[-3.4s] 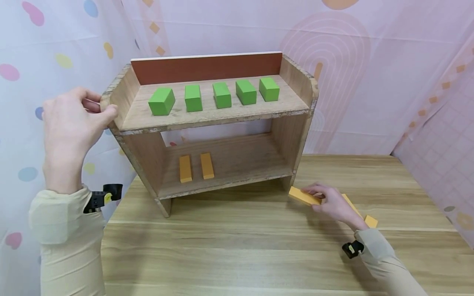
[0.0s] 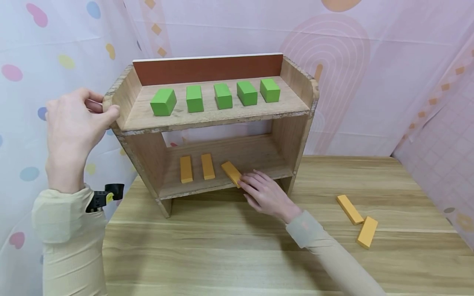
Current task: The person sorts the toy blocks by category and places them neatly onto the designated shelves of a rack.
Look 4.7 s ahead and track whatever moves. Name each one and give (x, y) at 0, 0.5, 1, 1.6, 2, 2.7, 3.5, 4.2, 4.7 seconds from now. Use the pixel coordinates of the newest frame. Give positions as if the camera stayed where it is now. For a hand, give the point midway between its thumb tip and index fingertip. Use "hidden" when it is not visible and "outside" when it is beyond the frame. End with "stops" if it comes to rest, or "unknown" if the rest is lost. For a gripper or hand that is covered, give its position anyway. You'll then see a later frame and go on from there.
orange rectangular block: (233, 173) (230, 169) (227, 165) stops
right hand: (231, 187) (222, 184) (217, 181) (216, 180) (217, 181) (231, 183) (283, 183) (329, 188) (332, 200)

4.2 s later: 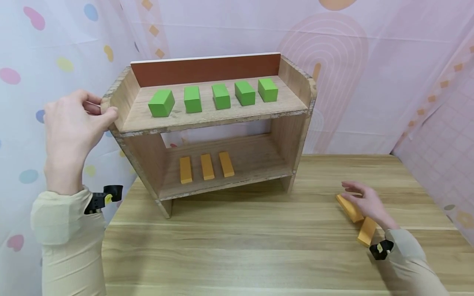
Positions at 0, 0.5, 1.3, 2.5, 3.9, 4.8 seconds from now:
orange rectangular block: (350, 208) (350, 207) (342, 208) (318, 187) (268, 170) (251, 172)
right hand: (329, 187) (332, 198) (326, 206) (307, 188) (257, 171) (240, 173)

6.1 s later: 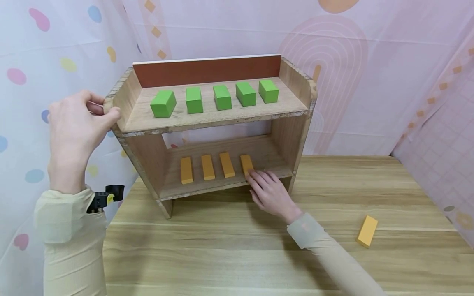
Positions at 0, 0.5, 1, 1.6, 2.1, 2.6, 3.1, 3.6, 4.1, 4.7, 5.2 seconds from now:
orange rectangular block: (367, 231) (367, 231) (367, 231) (367, 231) (367, 231) (367, 231) (367, 231) (367, 231) (367, 230) (353, 220) (350, 218)
right hand: (237, 182) (235, 179) (235, 178) (237, 178) (254, 182) (288, 183) (325, 195) (349, 209) (352, 219) (344, 220) (342, 220)

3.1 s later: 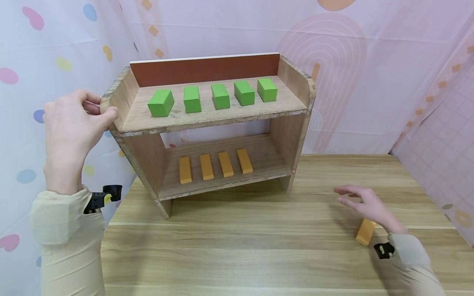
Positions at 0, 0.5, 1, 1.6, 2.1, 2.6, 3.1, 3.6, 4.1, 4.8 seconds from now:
orange rectangular block: (365, 231) (365, 231) (366, 229) (352, 219) (349, 217) (338, 209) (320, 198) (304, 185) (289, 177) (271, 172)
right hand: (324, 194) (348, 208) (351, 218) (344, 219) (341, 218) (331, 210) (314, 198) (299, 187) (284, 180) (264, 175)

